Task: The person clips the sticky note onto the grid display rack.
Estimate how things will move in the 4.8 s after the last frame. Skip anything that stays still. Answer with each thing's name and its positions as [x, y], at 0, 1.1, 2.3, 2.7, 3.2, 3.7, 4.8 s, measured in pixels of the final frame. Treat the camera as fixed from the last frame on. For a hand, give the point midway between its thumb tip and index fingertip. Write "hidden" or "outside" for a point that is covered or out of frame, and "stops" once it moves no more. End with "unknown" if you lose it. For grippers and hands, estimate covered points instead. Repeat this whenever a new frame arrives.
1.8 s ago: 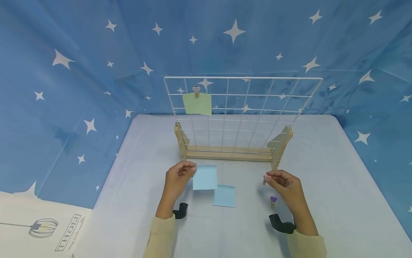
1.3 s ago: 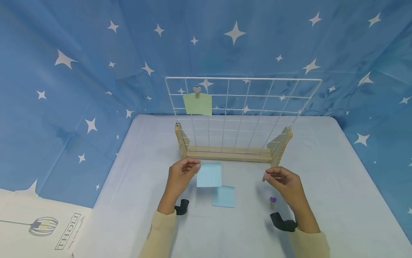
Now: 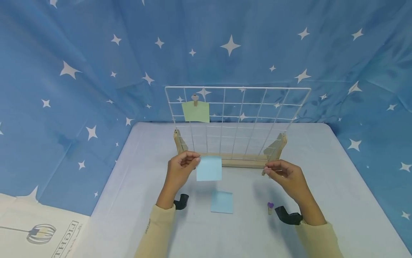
light blue sticky note: [209, 169] [216, 159] [222, 145] [225, 141] [226, 135] [229, 129] [232, 123]
pink heart wooden clip: [265, 171] [262, 158] [258, 147] [257, 145] [257, 140] [257, 135] [255, 124]
left hand: [203, 158] [209, 148] [215, 133] [218, 130] [219, 123] [222, 117] [224, 110]
right hand: [269, 169] [266, 157] [262, 145] [260, 143] [261, 137] [262, 132] [260, 120]

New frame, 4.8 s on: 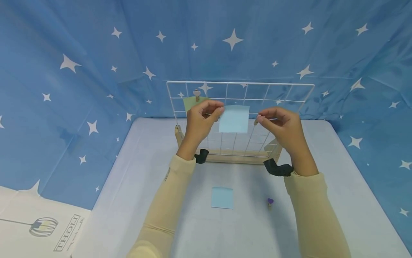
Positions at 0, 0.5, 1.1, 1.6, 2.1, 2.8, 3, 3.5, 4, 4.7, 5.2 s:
light blue sticky note: [234, 119] [235, 116] [234, 114] [233, 112] [233, 112] stops
pink heart wooden clip: [257, 120] [257, 114] [251, 107] [247, 102] [241, 99] [236, 98] stops
left hand: [226, 107] [227, 104] [227, 102] [227, 101] [226, 100] [226, 99] [226, 99] [226, 97] [224, 97] [222, 108] [220, 116]
right hand: [263, 116] [261, 110] [256, 104] [252, 98] [245, 94] [240, 93] [239, 92] [238, 92] [245, 93] [258, 108] [261, 116]

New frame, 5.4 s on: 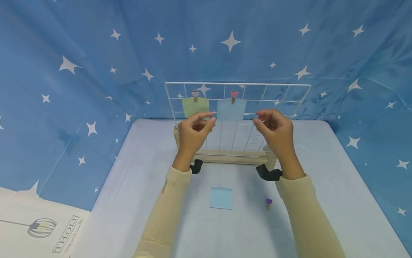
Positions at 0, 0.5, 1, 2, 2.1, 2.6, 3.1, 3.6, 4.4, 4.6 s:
left hand: [217, 118] [215, 121] [212, 125] [209, 135] [209, 136] [210, 144] [211, 151] [211, 156] [211, 168] [213, 172]
right hand: [259, 118] [265, 122] [268, 129] [270, 139] [270, 141] [272, 148] [273, 157] [274, 164] [273, 174] [273, 178]

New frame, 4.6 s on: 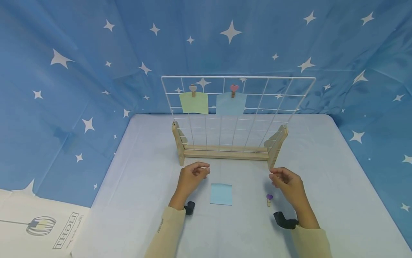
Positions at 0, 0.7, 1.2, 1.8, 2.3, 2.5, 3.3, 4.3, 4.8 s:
light blue sticky note: [221, 194] [221, 194] [222, 194] [223, 194] [222, 194] [220, 194] [215, 192] [220, 186] [224, 184]
purple heart wooden clip: [270, 199] [270, 199] [270, 199] [269, 199] [269, 198] [269, 198] [272, 190] [276, 186] [276, 184]
left hand: [212, 168] [214, 176] [215, 182] [215, 185] [215, 184] [214, 183] [213, 178] [216, 173] [218, 171]
right hand: [274, 174] [274, 186] [274, 191] [273, 198] [274, 197] [274, 196] [277, 190] [279, 185] [279, 183]

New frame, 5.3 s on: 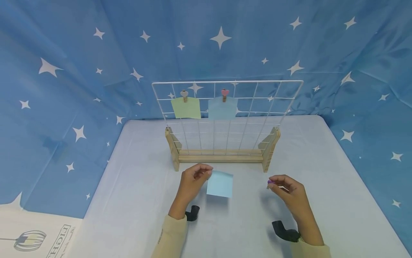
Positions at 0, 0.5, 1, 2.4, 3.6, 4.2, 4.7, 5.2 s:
light blue sticky note: [220, 184] [223, 179] [225, 175] [230, 167] [235, 162] [239, 159] [243, 155] [247, 149]
purple heart wooden clip: [269, 184] [269, 178] [271, 175] [274, 165] [275, 160] [276, 155] [276, 150] [277, 146]
left hand: [215, 171] [217, 166] [218, 163] [223, 154] [228, 149] [232, 144] [235, 140] [238, 135]
right hand: [273, 182] [272, 177] [275, 173] [279, 163] [279, 158] [281, 153] [281, 149] [282, 145]

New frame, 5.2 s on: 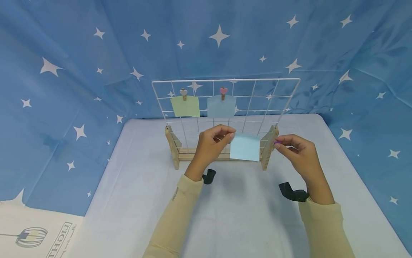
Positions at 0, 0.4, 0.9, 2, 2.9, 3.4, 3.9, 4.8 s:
light blue sticky note: [245, 147] [248, 143] [252, 138] [257, 124] [260, 116] [261, 113] [262, 112] [262, 110]
purple heart wooden clip: [276, 144] [276, 140] [278, 136] [282, 125] [286, 116] [285, 110] [281, 104] [272, 96]
left hand: [237, 134] [240, 129] [243, 124] [249, 111] [251, 104] [253, 100] [253, 99] [254, 97]
right hand: [280, 143] [280, 139] [283, 135] [288, 122] [291, 113] [290, 107] [287, 100] [278, 91]

